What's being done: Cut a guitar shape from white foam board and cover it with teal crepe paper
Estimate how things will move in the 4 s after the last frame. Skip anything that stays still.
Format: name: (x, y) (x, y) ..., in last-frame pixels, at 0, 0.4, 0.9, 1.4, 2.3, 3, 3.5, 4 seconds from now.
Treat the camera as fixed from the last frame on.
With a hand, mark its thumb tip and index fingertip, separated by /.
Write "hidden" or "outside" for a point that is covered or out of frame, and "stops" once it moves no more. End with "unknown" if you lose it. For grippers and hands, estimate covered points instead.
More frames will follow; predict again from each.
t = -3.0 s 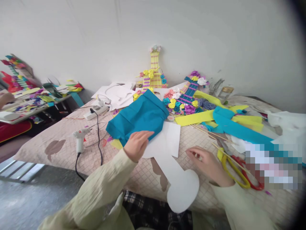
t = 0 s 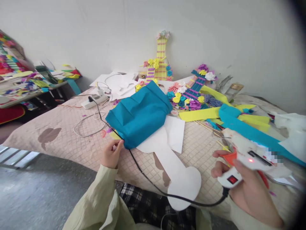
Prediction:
white hot glue gun: (245, 158) (215, 134) (184, 129) (202, 154) (215, 144) (184, 130) (190, 132) (208, 127)
white foam board guitar cutout: (164, 152) (164, 152) (164, 152) (160, 152) (167, 150) (166, 148) stops
teal crepe paper sheet: (140, 114) (140, 114) (140, 112) (142, 112) (152, 113) stops
left hand: (124, 142)/(123, 144) (129, 145)/(126, 146) (132, 141)/(127, 138) (134, 142)/(129, 146) (140, 142)/(139, 137) (136, 142)/(135, 140) (138, 129)/(136, 135) (144, 138)/(136, 129)
right hand: (231, 157)/(222, 153) (206, 137)/(198, 138) (183, 132)/(178, 135) (195, 159)/(187, 162) (207, 149)/(200, 147) (182, 134)/(177, 135) (186, 133)/(182, 135) (205, 131)/(196, 130)

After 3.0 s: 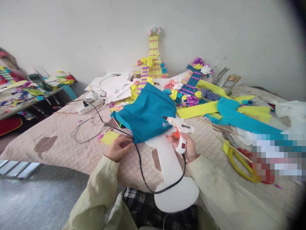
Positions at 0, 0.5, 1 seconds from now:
white hot glue gun: (181, 128) (188, 129) (206, 123)
left hand: (133, 144)/(133, 142) (135, 131)/(133, 137) (141, 140)/(133, 131)
right hand: (179, 133)/(174, 134) (184, 131)/(179, 133) (202, 127)/(194, 127)

